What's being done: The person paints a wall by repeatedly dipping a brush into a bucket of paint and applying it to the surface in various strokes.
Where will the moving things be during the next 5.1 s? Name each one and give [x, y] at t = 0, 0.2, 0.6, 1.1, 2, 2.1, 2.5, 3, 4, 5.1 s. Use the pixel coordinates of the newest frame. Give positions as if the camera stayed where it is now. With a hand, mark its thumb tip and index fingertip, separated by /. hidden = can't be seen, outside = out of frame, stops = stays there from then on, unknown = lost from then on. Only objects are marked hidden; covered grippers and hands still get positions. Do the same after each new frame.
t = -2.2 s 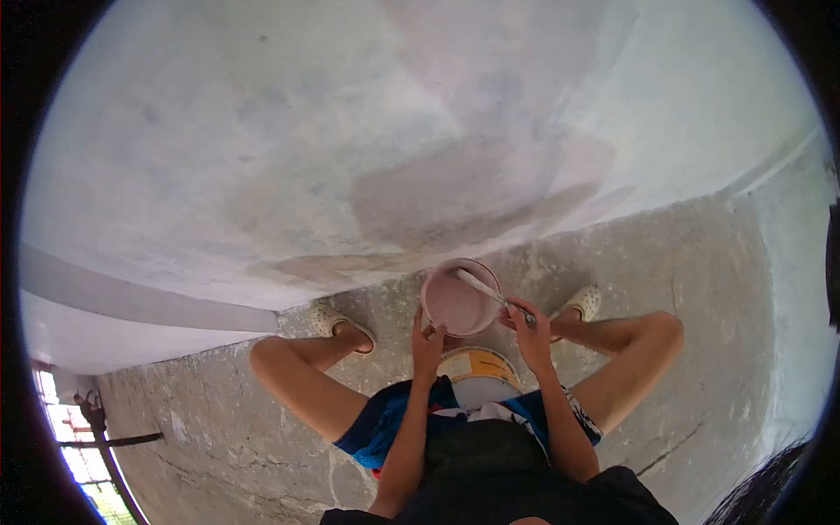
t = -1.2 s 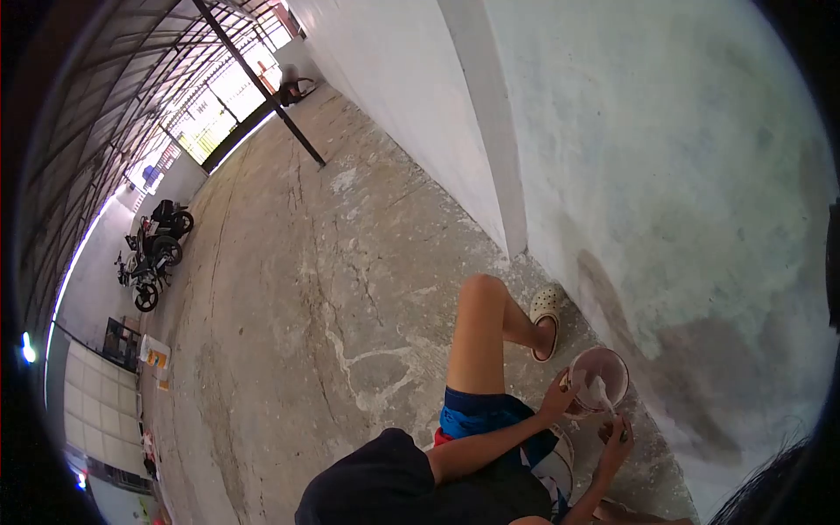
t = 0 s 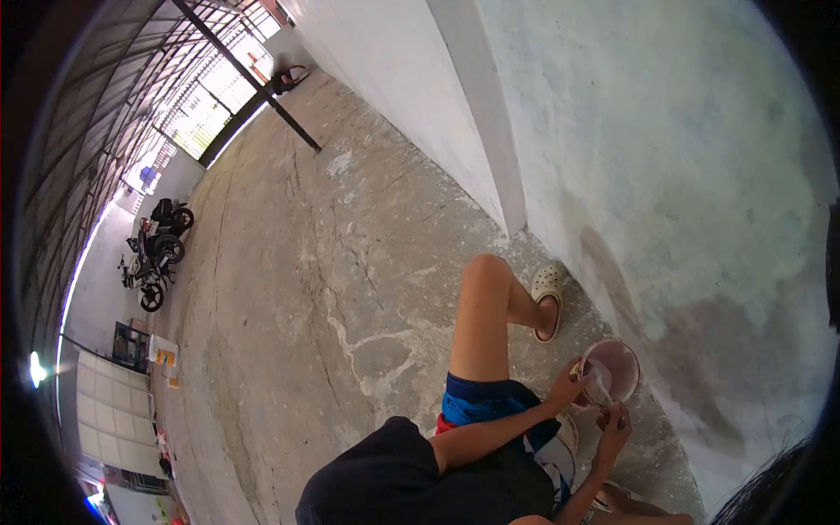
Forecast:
small pink paint pail: [609, 371] [609, 371] [606, 368] [609, 371] [609, 375] [610, 375] [614, 368] [627, 386] [661, 407] [686, 420]
long-handled paintbrush: [606, 396] [608, 396] [610, 393] [609, 396] [606, 399] [606, 400] [630, 398] [632, 424] [658, 443] [688, 455]
large white bucket with yellow label: [559, 453] [559, 453] [559, 453] [559, 453] [559, 453] [559, 453] [559, 453] [559, 453] [565, 438] [595, 502]
left hand: [587, 377]/[579, 357] [588, 376]/[580, 356] [587, 373]/[578, 350] [588, 377]/[579, 355] [590, 378]/[583, 356] [590, 377]/[583, 357] [589, 374]/[585, 354] [597, 381]/[599, 357] [635, 401]/[639, 373] [653, 428]/[654, 400]
right hand: [619, 404]/[616, 401] [619, 404]/[617, 400] [619, 405]/[618, 401] [619, 407]/[618, 401] [615, 406]/[613, 402] [616, 407]/[615, 402] [634, 423]/[635, 415] [638, 443]/[644, 433] [580, 479]/[588, 472] [590, 511]/[587, 498]

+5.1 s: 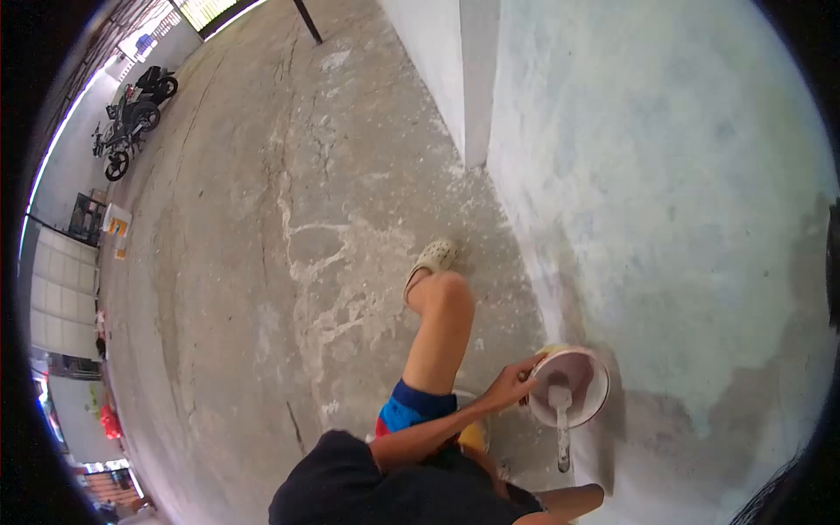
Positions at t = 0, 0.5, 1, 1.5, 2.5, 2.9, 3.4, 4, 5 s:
small pink paint pail: [568, 387] [540, 432] [561, 454] [575, 469] [580, 475] [589, 473] [593, 478] [598, 474] [583, 477]
long-handled paintbrush: [562, 423] [533, 462] [537, 477] [569, 522] outside outside [577, 513] outside outside
large white bucket with yellow label: [471, 440] [473, 458] [481, 469] stops
left hand: [535, 380]/[544, 355] [509, 424]/[519, 403] [546, 437]/[564, 417] [588, 444]/[601, 438] [587, 447]/[602, 439] [585, 450]/[605, 436] [588, 458]/[608, 438] [588, 452]/[611, 435] [580, 455]/[601, 441]
right hand: [465, 447]/[465, 433] [457, 459]/[474, 437] [526, 507]/[566, 502] outside/[573, 521] outside outside [576, 522]/[579, 515] outside outside

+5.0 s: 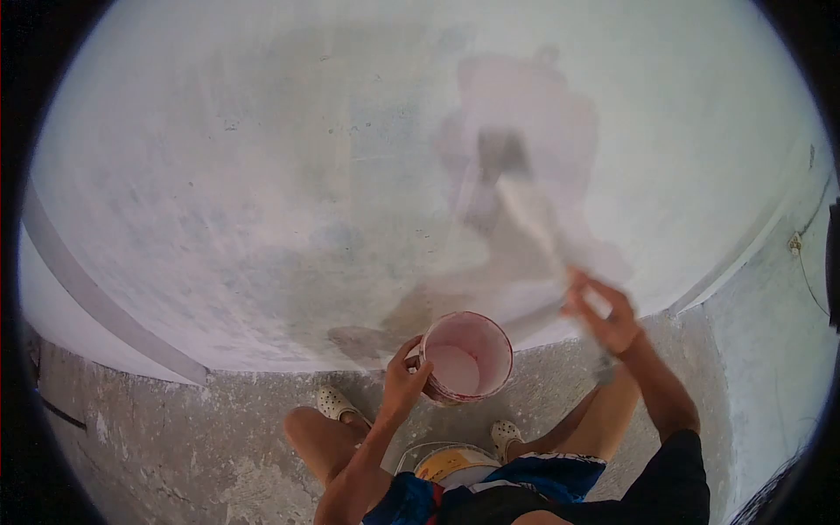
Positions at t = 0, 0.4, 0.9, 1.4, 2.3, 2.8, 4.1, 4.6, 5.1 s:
small pink paint pail: [466, 357] [476, 368] [474, 365] [478, 376] [470, 381] [467, 385] [462, 394] [460, 409] [460, 411]
long-handled paintbrush: [551, 247] [495, 331] [525, 281] [507, 310] [473, 345] [498, 329] [495, 334] [455, 366] [485, 348]
left hand: [428, 363]/[422, 337] [443, 370]/[437, 348] [443, 369]/[436, 346] [450, 378]/[445, 356] [451, 383]/[440, 362] [445, 385]/[435, 363] [439, 391]/[429, 376] [438, 408]/[429, 390] [441, 406]/[431, 383]
right hand: [566, 308]/[563, 274] [526, 367]/[508, 353] [538, 341]/[534, 313] [537, 349]/[520, 331] [500, 384]/[484, 366] [515, 382]/[511, 360] [510, 381]/[509, 359] [479, 388]/[461, 377] [502, 374]/[488, 351]

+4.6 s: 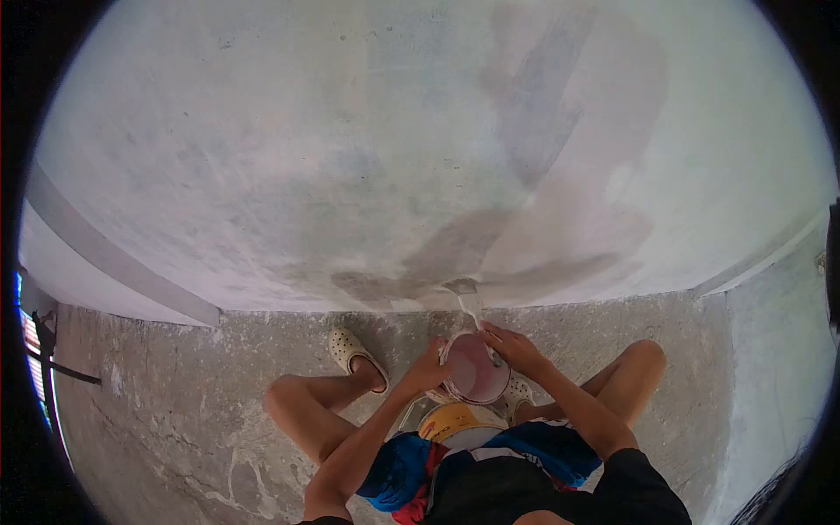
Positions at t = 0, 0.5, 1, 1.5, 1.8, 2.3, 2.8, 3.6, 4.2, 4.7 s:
small pink paint pail: [475, 367] [475, 369] [497, 335] [484, 339] [483, 332] [501, 322] [501, 319] [503, 314] [503, 311] [513, 305]
long-handled paintbrush: [475, 320] [512, 306] [616, 255] [522, 304] [542, 334] [512, 344] [543, 335] [639, 282] [693, 231] [709, 232]
left hand: [452, 365]/[444, 343] [455, 361]/[448, 335] [471, 333]/[466, 308] [458, 335]/[451, 315] [454, 331]/[450, 309] [465, 331]/[462, 297] [465, 327]/[462, 292] [465, 321]/[459, 290] [464, 319]/[460, 289] [474, 313]/[469, 285]
right hand: [498, 347]/[480, 333] [526, 336]/[515, 310] [624, 321]/[635, 298] [534, 346]/[530, 321] [550, 356]/[553, 331] [528, 374]/[513, 346] [554, 342]/[551, 332] [683, 300]/[673, 285] [744, 247]/[732, 230] [751, 250]/[743, 228]

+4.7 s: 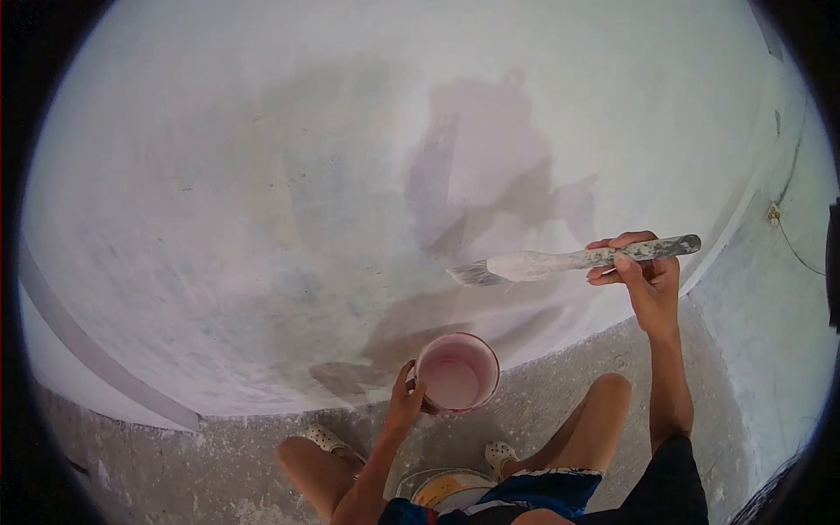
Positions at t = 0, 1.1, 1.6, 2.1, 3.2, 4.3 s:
long-handled paintbrush: [575, 260] [524, 291] [552, 285] [523, 292] [554, 228] [559, 142]
right hand: [619, 256]/[610, 242] [538, 343]/[538, 324] [569, 324]/[566, 298] [548, 338]/[539, 308] [568, 267]/[570, 233] [557, 218]/[570, 187]

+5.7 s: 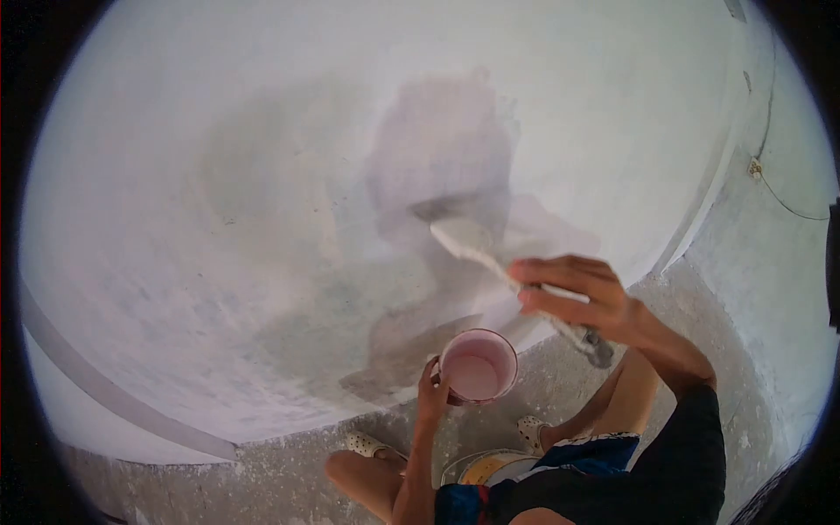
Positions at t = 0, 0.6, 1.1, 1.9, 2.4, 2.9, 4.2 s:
small pink paint pail: [478, 366] [481, 366] [472, 385] [459, 384] [480, 371] stops
long-handled paintbrush: [509, 277] [536, 298] [501, 348] [501, 381] [504, 368] [495, 379] [498, 364]
left hand: [449, 376]/[439, 358] [451, 377]/[442, 358] [445, 388]/[438, 372] [433, 396]/[418, 380] [457, 364]/[452, 349] [449, 365]/[448, 352] [458, 365]/[454, 350]
right hand: [533, 314]/[521, 297] [556, 332]/[549, 323] [540, 374]/[520, 365] [520, 383]/[512, 378] [516, 373]/[504, 368] [521, 391]/[501, 388] [513, 372]/[505, 367]

